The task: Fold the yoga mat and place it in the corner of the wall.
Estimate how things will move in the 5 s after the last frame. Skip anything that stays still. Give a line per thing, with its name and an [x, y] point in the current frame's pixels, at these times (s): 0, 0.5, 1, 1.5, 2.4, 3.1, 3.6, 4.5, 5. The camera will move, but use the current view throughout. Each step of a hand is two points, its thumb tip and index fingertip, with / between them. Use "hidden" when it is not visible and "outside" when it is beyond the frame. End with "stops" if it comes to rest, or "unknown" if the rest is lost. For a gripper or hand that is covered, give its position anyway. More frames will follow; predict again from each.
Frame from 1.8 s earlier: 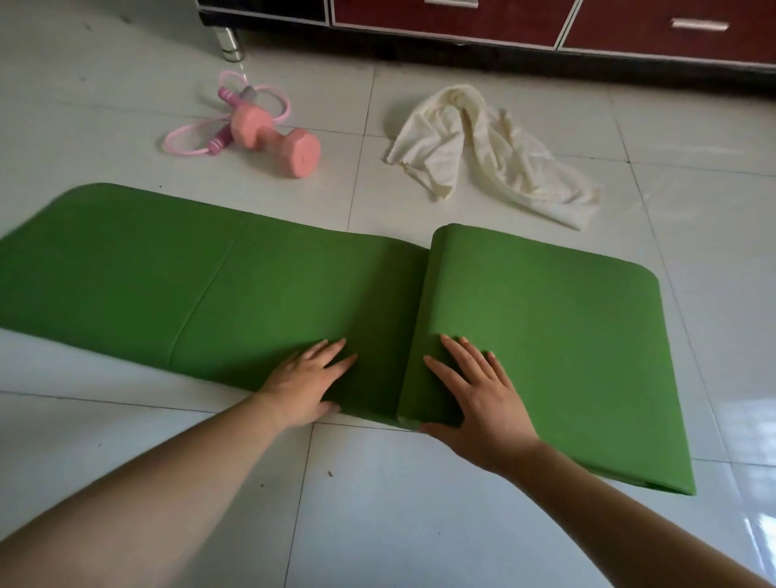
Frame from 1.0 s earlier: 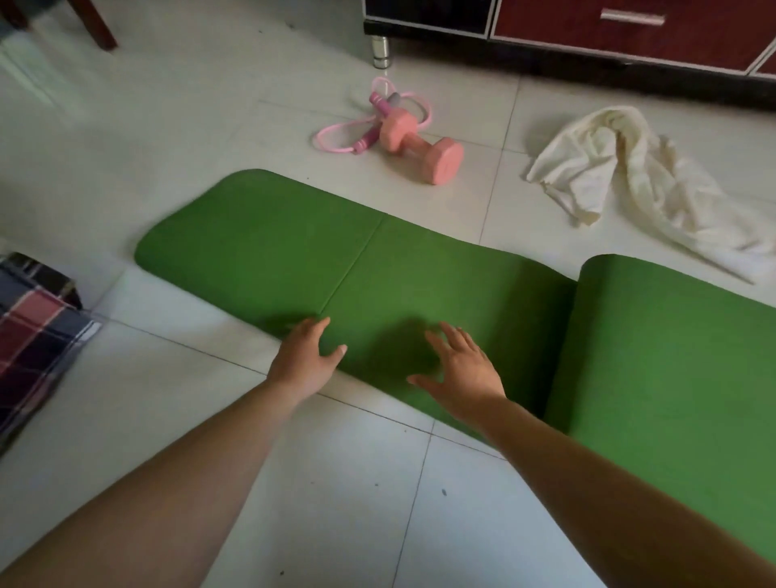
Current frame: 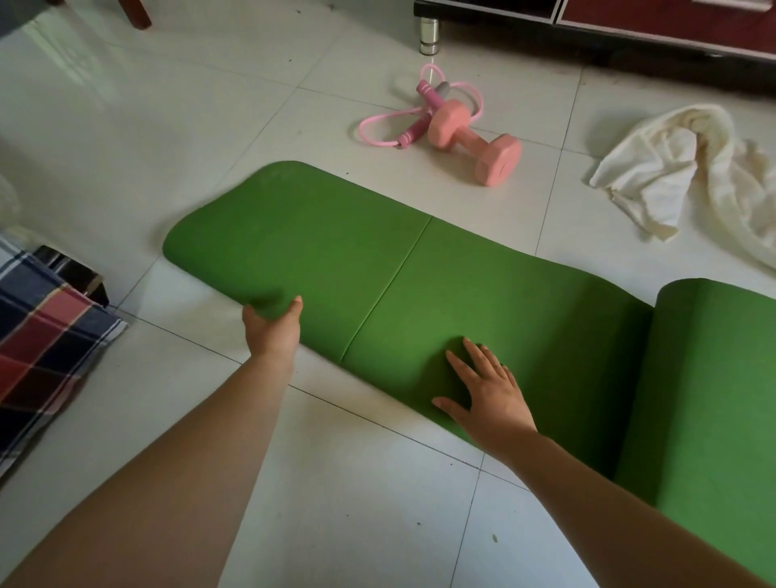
green yoga mat: [503, 337] [505, 324] [542, 356] [585, 383] [589, 379] [592, 381] [608, 377] [675, 394] [655, 393]
left hand: [297, 297]/[251, 301] [284, 258]/[255, 248] [377, 260]/[365, 209] [437, 374]/[475, 354] [395, 357]/[384, 324] [407, 344]/[366, 322] [560, 269]/[512, 214] outside outside
right hand: [434, 392]/[449, 342] [468, 394]/[476, 345] [603, 364]/[616, 297] [624, 341]/[649, 267] [507, 423]/[508, 378] [513, 396]/[529, 341] [769, 341]/[763, 245] outside outside

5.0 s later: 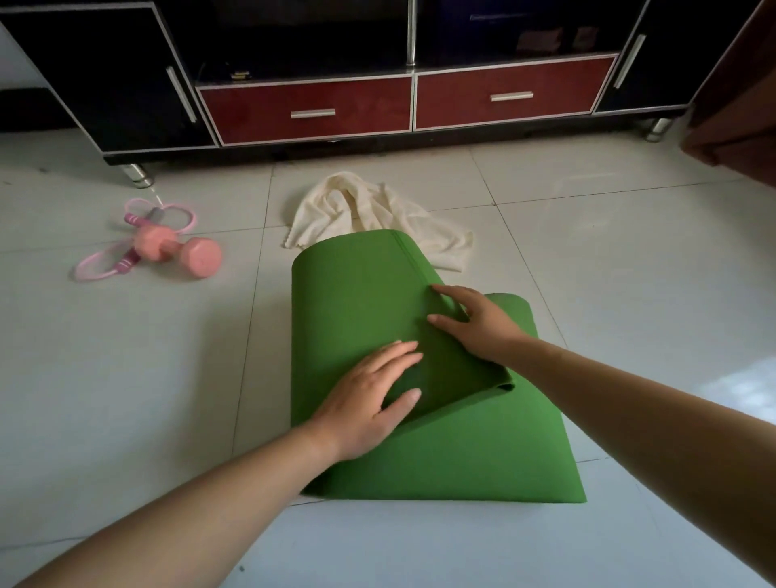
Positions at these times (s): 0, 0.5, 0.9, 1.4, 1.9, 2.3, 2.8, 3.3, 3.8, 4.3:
green yoga mat: [412, 370] [422, 370] [454, 374] [454, 379] [450, 382] [445, 381] [448, 376] [462, 388] [458, 393] [453, 408]
left hand: [422, 387]/[425, 347] [370, 370]/[360, 318] [423, 417]/[426, 351] [437, 402]/[431, 354] [419, 398]/[425, 367] [396, 402]/[393, 359] [410, 362]/[414, 320] [450, 372]/[443, 333] [447, 377]/[451, 336] [458, 321]/[440, 287]
right hand: [428, 314]/[431, 281] [460, 346]/[472, 287] [543, 401]/[559, 340] [522, 378]/[541, 343] [489, 388]/[490, 346] [475, 386]/[474, 349] [485, 362]/[497, 324] [504, 361]/[518, 323] [507, 362]/[532, 319] [509, 372]/[541, 330]

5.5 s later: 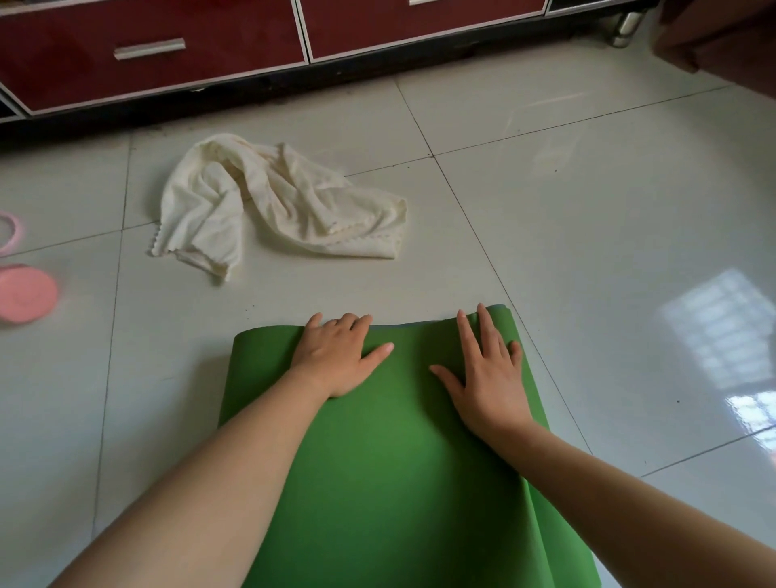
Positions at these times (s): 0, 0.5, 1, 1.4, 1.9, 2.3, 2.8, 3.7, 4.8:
green yoga mat: [394, 455] [385, 469] [341, 549] outside hidden hidden hidden hidden hidden
left hand: [389, 343]/[370, 311] [384, 346]/[351, 337] [313, 417]/[294, 384] [139, 554]/[160, 444] unknown
right hand: [432, 361]/[462, 310] [425, 369]/[458, 311] [403, 411]/[439, 325] [297, 532]/[340, 359] unknown

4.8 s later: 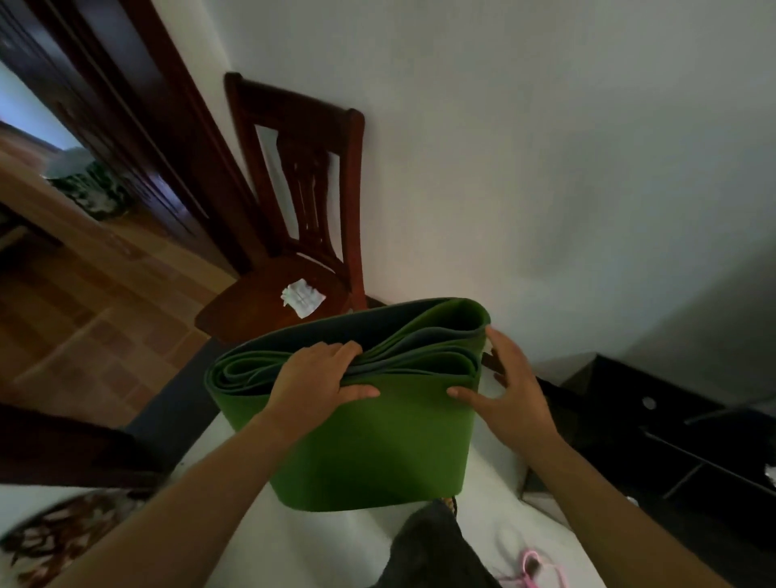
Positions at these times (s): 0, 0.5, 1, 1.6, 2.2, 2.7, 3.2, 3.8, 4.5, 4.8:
green yoga mat: [364, 406] [397, 347] [413, 360] [407, 378] [404, 370] [404, 367] [409, 367] [407, 367] [406, 377] [405, 374]
left hand: [383, 387]/[357, 347] [417, 303]/[406, 280] [431, 330]/[425, 318] [421, 352]/[420, 340] [406, 351]/[406, 330] [401, 377]/[402, 358] [410, 371]/[414, 353] [410, 370]/[413, 355] [404, 379]/[412, 365] [387, 396]/[399, 377]
right hand: [448, 387]/[483, 324] [455, 309]/[495, 278] [453, 342]/[491, 323] [441, 359]/[464, 348] [423, 369]/[444, 360] [422, 376]/[444, 368] [429, 371]/[448, 364] [427, 372]/[456, 361] [420, 379]/[441, 387] [420, 378]/[442, 379]

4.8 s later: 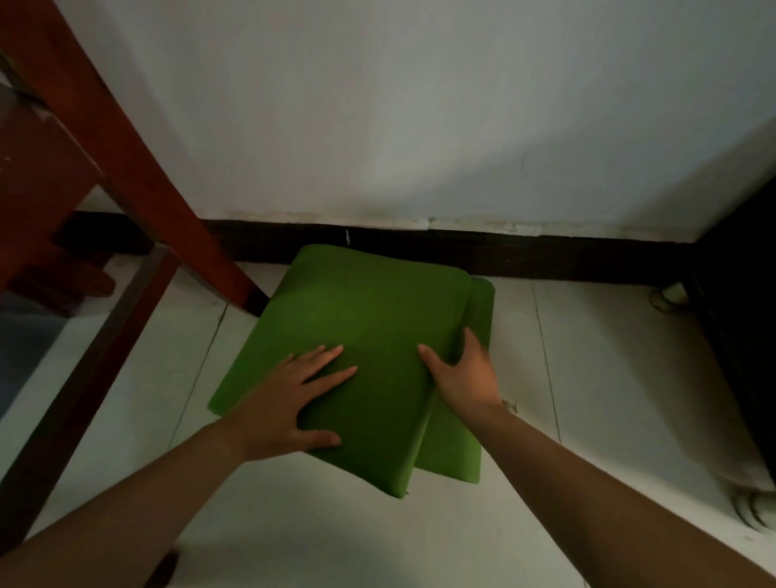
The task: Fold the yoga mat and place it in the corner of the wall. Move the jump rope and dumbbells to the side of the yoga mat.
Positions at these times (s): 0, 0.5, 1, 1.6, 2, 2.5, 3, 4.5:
green yoga mat: [364, 361] [367, 359] [372, 349] [369, 349] [380, 329] stops
left hand: [345, 437]/[358, 366] [338, 467]/[356, 369] [404, 400]/[388, 326] [381, 374]/[383, 333] [443, 334]/[452, 299] [704, 411]/[705, 383] outside outside
right hand: [417, 345]/[464, 326] [384, 406]/[411, 348] [412, 384]/[425, 339] [401, 401]/[412, 334] [472, 377]/[484, 324] [728, 519]/[726, 466] outside outside

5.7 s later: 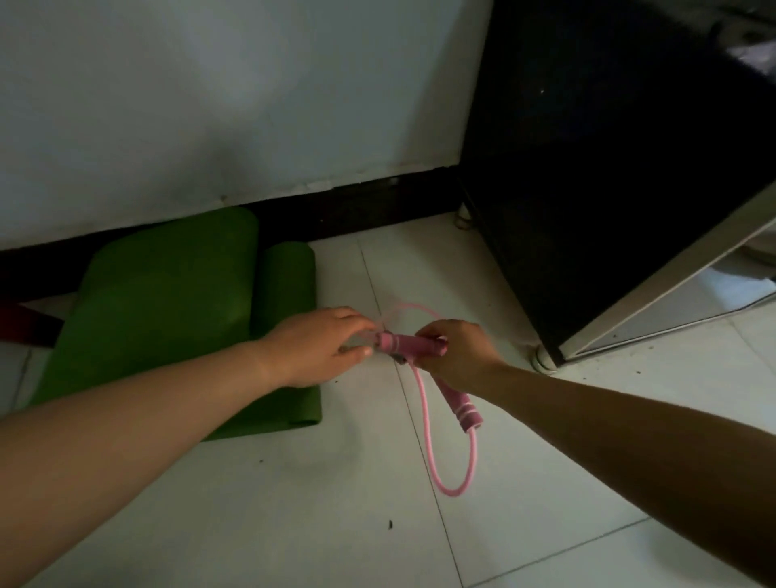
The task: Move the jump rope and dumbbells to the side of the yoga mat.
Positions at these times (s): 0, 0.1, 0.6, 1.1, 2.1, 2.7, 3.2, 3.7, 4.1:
pink jump rope: [430, 370] [417, 348] [376, 320] stops
pink dumbbell: outside outside outside outside outside outside [641, 495] [473, 451] [452, 425]
left hand: [376, 346]/[386, 321] [358, 333]/[367, 308] [338, 311]/[342, 280] [497, 381]/[509, 351] outside outside [568, 516]/[561, 458] [441, 487]/[432, 422] [426, 457]/[417, 405]
right hand: [413, 360]/[409, 346] [399, 337]/[396, 326] [400, 289]/[405, 261] [564, 410]/[562, 374] outside outside [629, 531]/[607, 455] [496, 471]/[473, 408] [480, 452]/[457, 392]

